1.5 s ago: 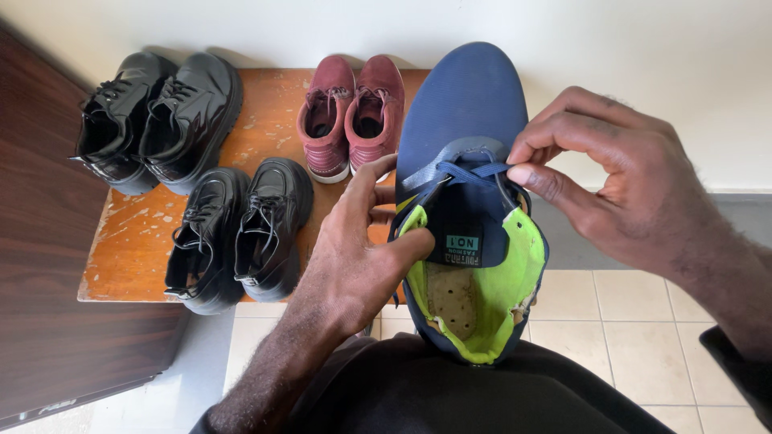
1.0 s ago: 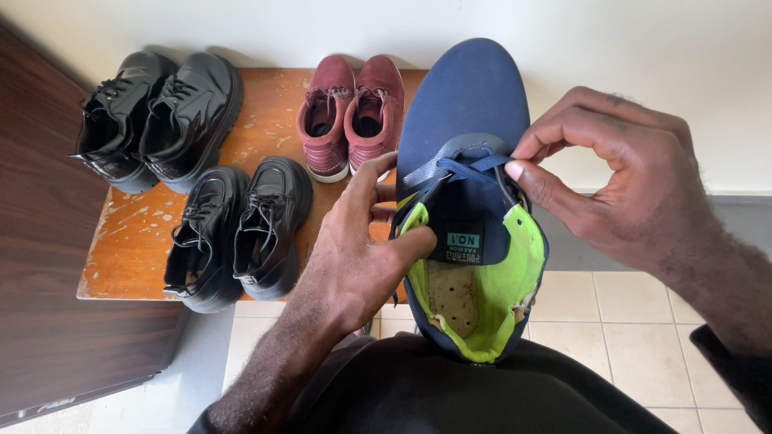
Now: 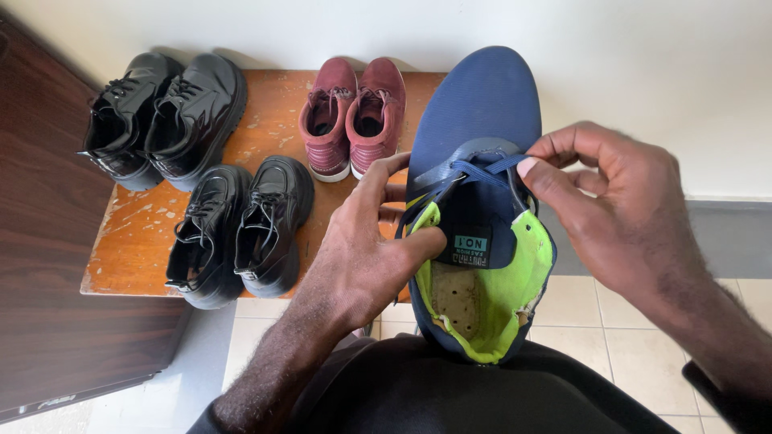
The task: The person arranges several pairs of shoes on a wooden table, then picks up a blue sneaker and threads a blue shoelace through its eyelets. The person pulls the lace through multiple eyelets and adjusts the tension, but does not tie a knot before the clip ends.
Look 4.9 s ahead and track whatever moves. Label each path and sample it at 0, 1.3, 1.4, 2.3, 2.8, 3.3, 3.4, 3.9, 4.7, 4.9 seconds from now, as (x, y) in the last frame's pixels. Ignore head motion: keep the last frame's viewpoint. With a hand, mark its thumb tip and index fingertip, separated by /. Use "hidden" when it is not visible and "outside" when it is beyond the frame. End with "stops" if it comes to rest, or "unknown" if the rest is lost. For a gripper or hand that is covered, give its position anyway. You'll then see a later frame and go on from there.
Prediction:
blue sneaker with lime lining: (478, 207) (475, 206) (475, 207) (470, 220) (453, 245) (421, 256) (419, 255) (422, 248) stops
blue shoelace: (490, 170) (480, 175) (481, 173) (474, 193) (452, 201) (423, 223) (422, 222) (421, 216) (427, 218) (427, 220)
left hand: (434, 242)/(408, 161) (420, 199)/(413, 208) (428, 205)/(414, 197) (403, 211)/(403, 224) (413, 230)/(407, 239) (402, 225)/(391, 239) (401, 222)/(388, 238) (391, 244)/(385, 231) (371, 240)/(368, 248) (341, 228)/(341, 240)
right hand: (533, 174)/(532, 169) (537, 199)/(529, 212) (526, 203)/(521, 218) (529, 218)/(518, 236) (495, 223)/(480, 232) (444, 234)/(443, 244) (440, 235)/(438, 243) (441, 225)/(443, 235) (499, 233)/(497, 251) (543, 226)/(538, 249)

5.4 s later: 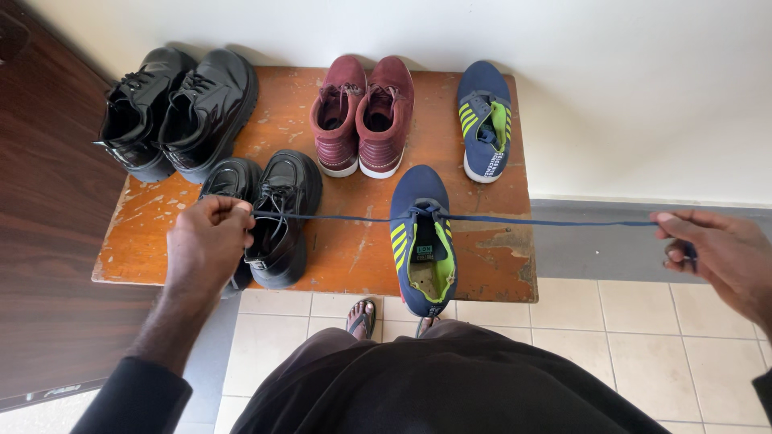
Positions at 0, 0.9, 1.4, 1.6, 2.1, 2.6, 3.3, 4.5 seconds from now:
blue shoelace: (426, 215) (457, 206) (458, 202) (466, 197) (551, 168) (659, 130) (681, 145) (463, 205)
left hand: (248, 211)/(247, 214) (447, 224)/(435, 209) (450, 211)/(442, 209) (457, 209)/(450, 206) (546, 189)/(528, 197) (656, 163)/(647, 176) (653, 169)/(673, 185) (410, 137)/(416, 162)
right hand: (663, 218)/(653, 224) (643, 140)/(604, 142) (670, 148)/(626, 150) (671, 147)/(631, 151) (736, 107)/(679, 121) (752, 118)/(690, 116) (729, 148)/(670, 132) (587, 100)/(556, 102)

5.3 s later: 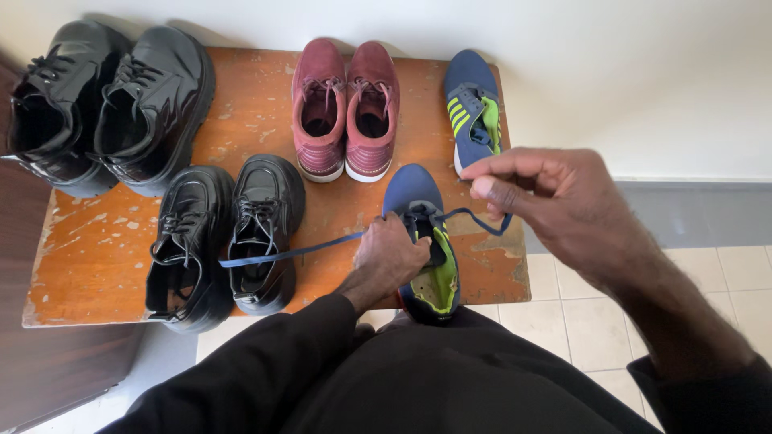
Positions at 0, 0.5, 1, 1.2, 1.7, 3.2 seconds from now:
blue sneaker with lime lining: (425, 244) (419, 249) (445, 246) (450, 248) (457, 239) (464, 250)
blue shoelace: (444, 217) (446, 224) (458, 220) (461, 223) (468, 222) (450, 231)
left hand: (428, 242)/(393, 228) (403, 256)/(399, 247) (421, 267)/(425, 250) (426, 272)/(430, 253) (431, 274)/(441, 256) (438, 263)/(448, 252)
right hand: (483, 192)/(468, 181) (467, 228)/(457, 224) (473, 251)/(466, 245) (477, 257)/(472, 251) (477, 260)/(475, 251) (465, 253)/(462, 250)

